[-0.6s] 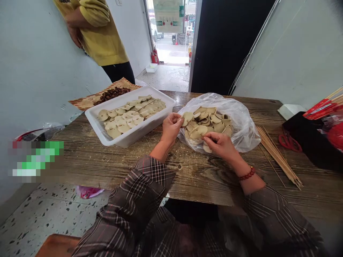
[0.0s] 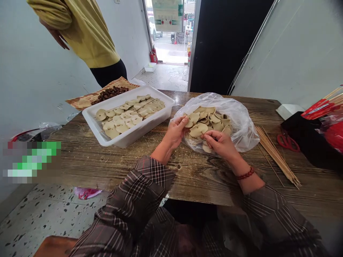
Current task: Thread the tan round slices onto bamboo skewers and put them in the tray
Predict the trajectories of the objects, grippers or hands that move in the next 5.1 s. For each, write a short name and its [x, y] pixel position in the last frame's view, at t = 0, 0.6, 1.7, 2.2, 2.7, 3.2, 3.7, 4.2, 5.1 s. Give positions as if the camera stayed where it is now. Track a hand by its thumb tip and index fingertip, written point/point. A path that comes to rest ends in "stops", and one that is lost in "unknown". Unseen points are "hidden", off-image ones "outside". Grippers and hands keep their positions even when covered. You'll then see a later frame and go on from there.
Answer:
bamboo skewer with tan slices: [198, 130] [197, 130] [216, 115] [214, 116] [214, 116] [199, 132] stops
tan round slice: [188, 121] [190, 118] [213, 109] [212, 109] [212, 109] [193, 127] stops
tan round slice: hidden hidden hidden hidden [195, 119] [178, 112] [179, 113] [180, 113] [179, 116]
left hand: [191, 119]/[191, 118] [191, 119]/[190, 118] [192, 126]/[194, 123] [202, 132]/[202, 129] [193, 121]/[191, 121] [177, 115]/[173, 114] [176, 115]/[172, 114] [180, 115]/[177, 115] [179, 115]/[176, 114]
right hand: [204, 136]/[200, 139] [201, 137]/[200, 142] [219, 124]/[215, 127] [218, 125]/[214, 128] [218, 125]/[214, 128] [206, 140]/[204, 143] stops

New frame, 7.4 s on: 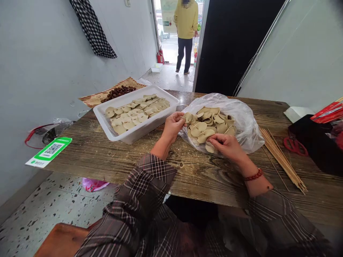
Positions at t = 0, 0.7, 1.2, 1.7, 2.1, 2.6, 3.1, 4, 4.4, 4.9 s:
bamboo skewer with tan slices: [202, 133] [201, 132] [200, 131] [200, 131] [200, 129] [222, 114] [221, 116] [217, 117] [204, 132] [203, 133]
tan round slice: [197, 129] [196, 128] [194, 126] [195, 125] [197, 126] [221, 112] [220, 112] [216, 114] hidden hidden
tan round slice: [188, 118] [189, 117] [189, 117] [191, 117] [192, 118] [220, 104] [218, 105] [213, 107] [194, 122] [193, 124]
tan round slice: hidden hidden hidden hidden hidden hidden hidden [191, 119] [184, 112] [183, 112]
left hand: [187, 120]/[186, 116] [192, 117]/[194, 117] [194, 118]/[193, 118] [195, 118]/[195, 119] [198, 119]/[197, 120] [196, 121]/[196, 120] [199, 132]/[202, 127] [190, 118]/[188, 119] [182, 114]/[179, 112] [181, 113]/[178, 112]
right hand: [209, 141]/[207, 143] [208, 139]/[204, 142] [205, 140]/[204, 144] [205, 138]/[205, 144] [205, 138]/[205, 143] [226, 125]/[222, 128] [225, 126]/[221, 128] [222, 128]/[218, 130] [210, 139]/[208, 143] [209, 140]/[208, 143]

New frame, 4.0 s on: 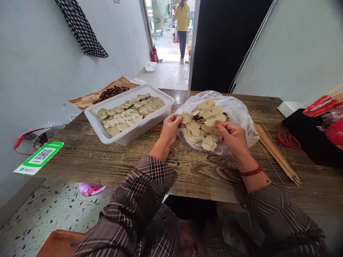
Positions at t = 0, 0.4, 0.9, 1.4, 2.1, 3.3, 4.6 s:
bamboo skewer with tan slices: [212, 115] [199, 131] [199, 131] [198, 131] [197, 131] [198, 129] [194, 130]
tan round slice: [207, 105] [190, 121] [189, 122] stops
tan round slice: [186, 118] [179, 111] [178, 111] [180, 111] [179, 113] [186, 115] [180, 117]
left hand: [185, 117]/[183, 118] [177, 114]/[174, 111] [176, 113]/[173, 112] [178, 115]/[175, 113] [177, 113]/[175, 113] [184, 116]/[181, 116] [183, 117]/[183, 116]
right hand: [217, 126]/[214, 128] [206, 137]/[204, 141] [205, 138]/[204, 142] [205, 138]/[203, 141] [205, 139]/[202, 141] [205, 137]/[203, 140] [203, 140]/[201, 140]

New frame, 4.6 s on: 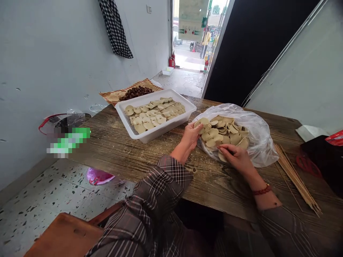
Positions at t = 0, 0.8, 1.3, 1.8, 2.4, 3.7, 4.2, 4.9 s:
bamboo skewer with tan slices: [213, 138] [204, 109] [150, 111] [154, 107] hidden hidden hidden hidden
tan round slice: [206, 129] [196, 105] [135, 113] hidden hidden hidden hidden hidden
tan round slice: [203, 124] [189, 102] [126, 112] hidden hidden hidden hidden hidden
left hand: [207, 124]/[205, 123] [202, 123]/[201, 123] [200, 122]/[199, 125] [202, 122]/[202, 124] [206, 119]/[206, 120] [205, 123]/[205, 125] [204, 125]/[204, 127] [217, 128]/[217, 132]
right hand: [221, 149]/[217, 149] [214, 115]/[213, 116] [163, 107]/[162, 110] [167, 104]/[164, 105] [303, 130]/[294, 128] [277, 172]/[277, 174] [279, 184]/[279, 184] [230, 141]/[232, 140]

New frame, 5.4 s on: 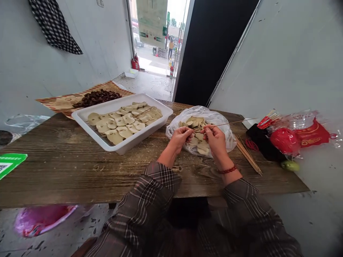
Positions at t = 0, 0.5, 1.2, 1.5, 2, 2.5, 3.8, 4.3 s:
thin bamboo skewer: [225, 124] [217, 131] [237, 155] [220, 143] [223, 150] [222, 149] [209, 151] [208, 152]
tan round slice: hidden hidden hidden hidden hidden [185, 126] [191, 126] [192, 128]
left hand: [195, 129]/[193, 133] [192, 126]/[190, 131] [192, 129]/[193, 131] [190, 137]/[191, 134] [194, 135]/[195, 136] [188, 135]/[187, 132] [191, 129]/[189, 127] [193, 130]/[191, 129]
right hand: [206, 128]/[205, 129] [211, 133]/[207, 131] [239, 119]/[234, 119] [209, 125]/[204, 124] [215, 125]/[209, 124] [215, 125]/[209, 124] [199, 140]/[192, 139] [198, 140]/[191, 139]

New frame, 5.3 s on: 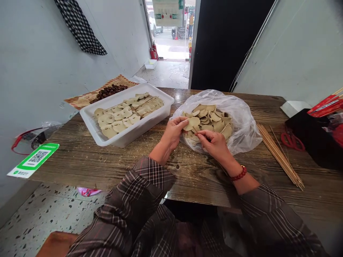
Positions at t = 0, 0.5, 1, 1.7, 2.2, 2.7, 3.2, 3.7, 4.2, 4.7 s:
thin bamboo skewer: [210, 148] [210, 147] [210, 150] [210, 147] [205, 143] [216, 128] [213, 130] [206, 140] stops
tan round slice: [192, 124] [195, 126] [195, 125] [199, 128] [193, 122] [210, 115] [207, 117] [195, 125] [191, 130] [193, 129]
tan round slice: hidden hidden hidden hidden hidden hidden [192, 125] [183, 119] [180, 116] [185, 117]
left hand: [191, 121]/[189, 121] [195, 123]/[192, 123] [192, 126]/[190, 124] [198, 127]/[196, 132] [194, 121]/[192, 128] [196, 131]/[197, 128] [191, 122]/[191, 125] [181, 114]/[179, 114] [176, 113]/[171, 114] [183, 116]/[177, 116]
right hand: [198, 135]/[194, 137] [198, 134]/[195, 137] [199, 134]/[196, 138] [199, 135]/[198, 140] [198, 134]/[195, 137] [213, 123]/[209, 125] [209, 126]/[205, 128] [201, 133]/[197, 135] [197, 137]/[194, 141] [198, 136]/[196, 140]

